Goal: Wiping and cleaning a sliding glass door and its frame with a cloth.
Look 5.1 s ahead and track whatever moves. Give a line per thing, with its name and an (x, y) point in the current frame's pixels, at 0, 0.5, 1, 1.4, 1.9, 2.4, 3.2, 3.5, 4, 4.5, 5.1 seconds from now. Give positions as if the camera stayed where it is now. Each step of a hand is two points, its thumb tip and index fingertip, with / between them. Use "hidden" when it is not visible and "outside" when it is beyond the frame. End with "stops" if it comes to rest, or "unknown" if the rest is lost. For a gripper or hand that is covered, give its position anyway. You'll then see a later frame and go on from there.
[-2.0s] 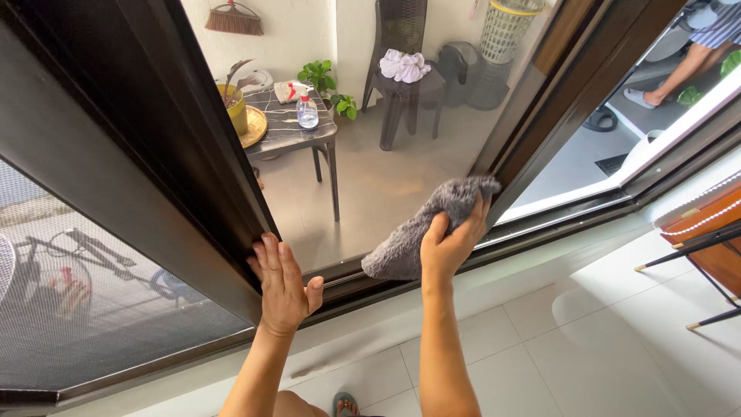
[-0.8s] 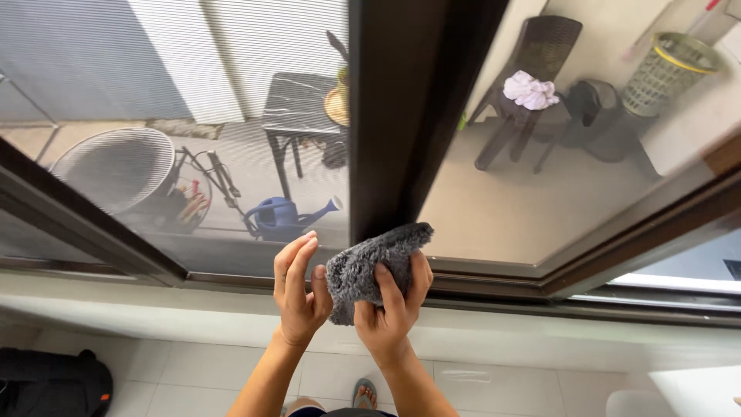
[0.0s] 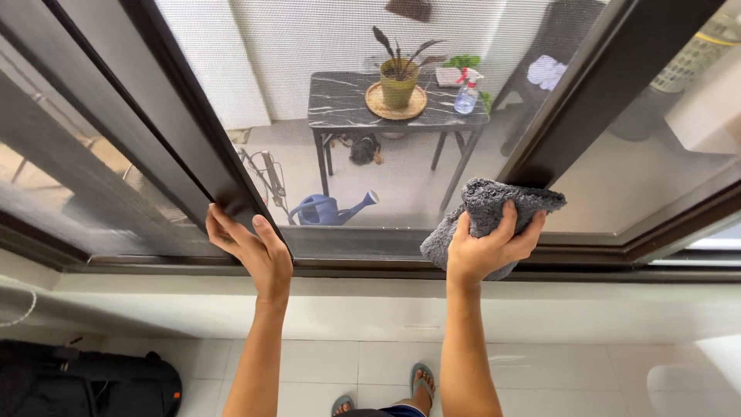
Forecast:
gray fluffy cloth: (492, 220) (533, 230) (602, 255) (658, 271) outside outside outside outside outside (735, 255) (522, 272)
dark-framed sliding mesh screen: (388, 133) (409, 133) (556, 151) (686, 172) outside outside outside outside outside stops
left hand: (255, 216)/(211, 204) (302, 225)/(261, 208) (417, 255)/(373, 218) (540, 287)/(480, 234) (700, 312)/(639, 242) outside/(714, 249) outside outside outside (740, 290)/(671, 239) (524, 322)/(456, 275)
right hand: (473, 206)/(510, 204) (521, 213)/(567, 214) (612, 241)/(676, 239) (660, 254)/(723, 249) outside outside outside outside outside (707, 268)/outside (506, 279)/(534, 252)

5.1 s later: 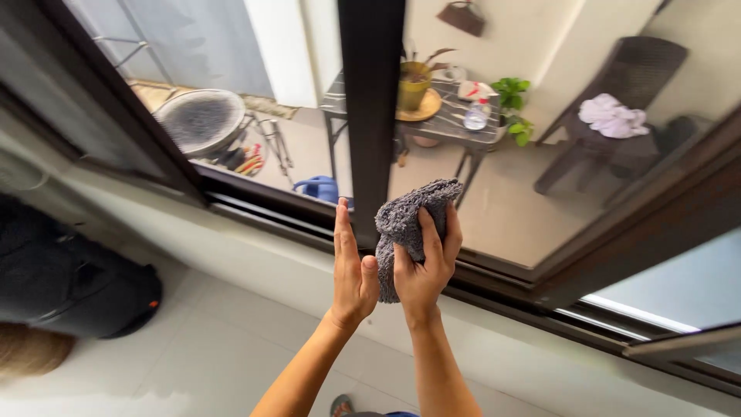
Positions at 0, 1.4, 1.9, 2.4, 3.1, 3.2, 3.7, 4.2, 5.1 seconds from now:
gray fluffy cloth: (411, 229) (307, 102) (263, 90) (277, 89) (267, 73) (284, 78) (257, 63) (343, 100) (363, 122)
left hand: (371, 257)/(340, 206) (197, 97)/(148, 67) (232, 106)/(205, 77) (222, 103)/(205, 80) (207, 107)/(206, 94) (212, 99)/(219, 87) (221, 101)/(228, 86) stops
right hand: (400, 235)/(423, 210) (291, 102)/(299, 75) (233, 90)/(237, 67) (269, 87)/(277, 69) (253, 78)/(266, 55) (276, 76)/(297, 59) (244, 68)/(246, 42) (346, 89)/(374, 79) (365, 115)/(395, 101)

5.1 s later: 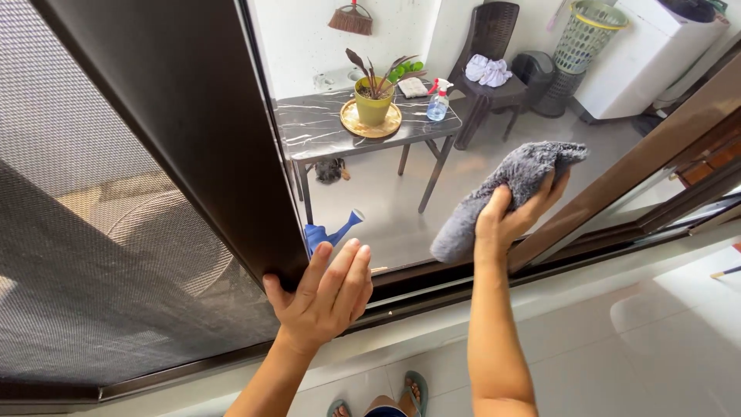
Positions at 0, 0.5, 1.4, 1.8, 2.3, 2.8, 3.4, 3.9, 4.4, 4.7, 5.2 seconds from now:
gray fluffy cloth: (507, 195) (362, 217) (480, 204) (364, 225) (441, 212) (459, 216) (402, 230) (501, 214) (393, 230) (383, 247) (474, 230)
left hand: (363, 266)/(363, 246) (365, 272)/(364, 250) (368, 266)/(368, 249) (368, 269)/(366, 250) (364, 263)/(364, 248) (369, 290)/(378, 282) (370, 283)/(374, 276) (369, 281)/(372, 271) stops
right hand: (503, 186)/(549, 160) (342, 237)/(358, 211) (473, 196)/(527, 186) (350, 234)/(355, 215) (414, 226)/(438, 199) (457, 212)/(505, 201) (378, 250)/(394, 228) (495, 214)/(534, 192) (370, 246)/(394, 222) (367, 266)/(369, 246) (463, 232)/(497, 212)

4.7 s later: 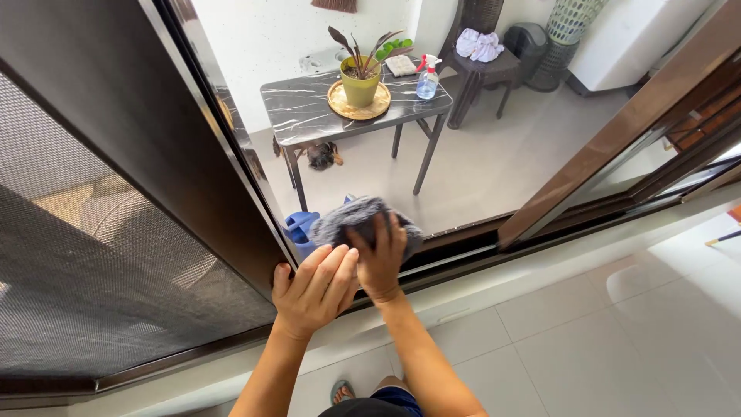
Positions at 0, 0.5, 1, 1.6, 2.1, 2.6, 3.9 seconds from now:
gray fluffy cloth: (365, 227) (456, 207) (411, 214) (382, 229) (451, 220) (382, 242) (475, 200)
brown-framed sliding glass panel: (637, 168) (637, 168) (637, 168) (637, 168) (637, 168) (637, 168) (682, 133)
left hand: (350, 263)/(351, 249) (349, 261)/(352, 250) (348, 260)/(350, 250) (349, 258)/(352, 246) (351, 253)/(354, 244) (352, 255)/(355, 246) (414, 264)/(418, 232)
right hand: (349, 247)/(350, 227) (446, 209)/(478, 188) (398, 211)/(440, 195) (366, 246)/(374, 224) (451, 212)/(488, 201) (385, 242)/(394, 236) (476, 195)/(518, 178)

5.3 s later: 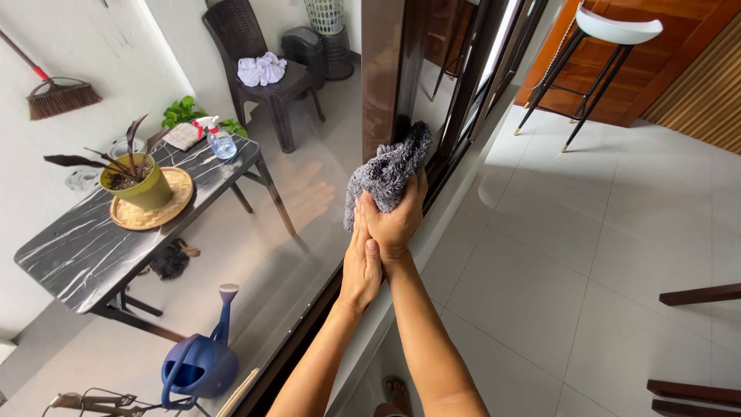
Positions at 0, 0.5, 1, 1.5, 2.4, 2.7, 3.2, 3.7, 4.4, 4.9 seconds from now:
gray fluffy cloth: (388, 176) (430, 139) (455, 121) (401, 106) (366, 152) (387, 157) (336, 204) (394, 167) (386, 154) (402, 179)
brown-framed sliding glass panel: (434, 70) (491, 37) (508, 15) (506, 38) stops
left hand: (372, 236)/(364, 202) (419, 193)/(406, 168) (446, 165)/(436, 150) (419, 205)/(392, 177) (384, 246)/(354, 212) (378, 251)/(351, 222) (387, 260)/(373, 241) (386, 258)/(376, 255) stops
right hand: (365, 189)/(412, 168) (411, 152)/(452, 131) (448, 122)/(482, 103) (404, 127)/(423, 86) (358, 164)/(376, 126) (388, 141)/(412, 126) (321, 205)/(361, 159) (388, 158)/(411, 134) (373, 170)/(390, 130) (404, 166)/(417, 157)

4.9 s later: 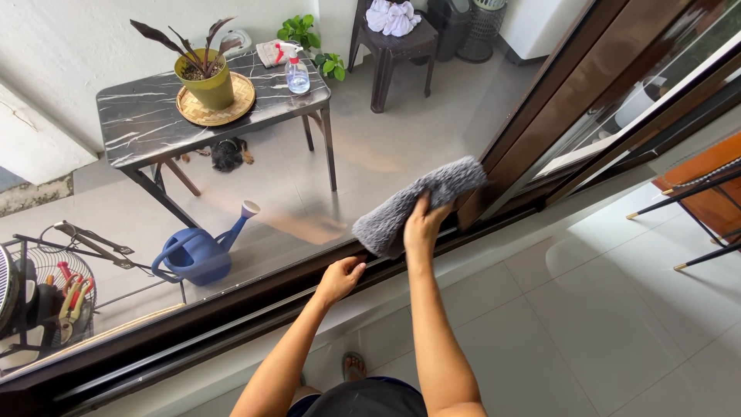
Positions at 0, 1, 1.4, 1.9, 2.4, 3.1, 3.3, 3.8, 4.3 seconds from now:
gray fluffy cloth: (419, 204) (431, 184) (347, 229) (402, 175) (379, 227) (439, 170) (397, 198) (325, 205) (314, 192)
left hand: (364, 264)/(358, 260) (362, 259)/(355, 272) (341, 251)/(345, 229) (354, 255)/(359, 263) (358, 260)/(356, 242) (357, 254)/(361, 260) (358, 257)/(360, 262) (363, 282)/(366, 262) (348, 234)/(327, 198)
right hand: (426, 192)/(452, 190) (434, 173)/(470, 165) (338, 229)/(376, 206) (379, 188)/(416, 151) (382, 218)/(417, 207) (431, 157)/(483, 142) (388, 194)/(437, 168) (307, 228)/(317, 192) (357, 217)/(352, 187)

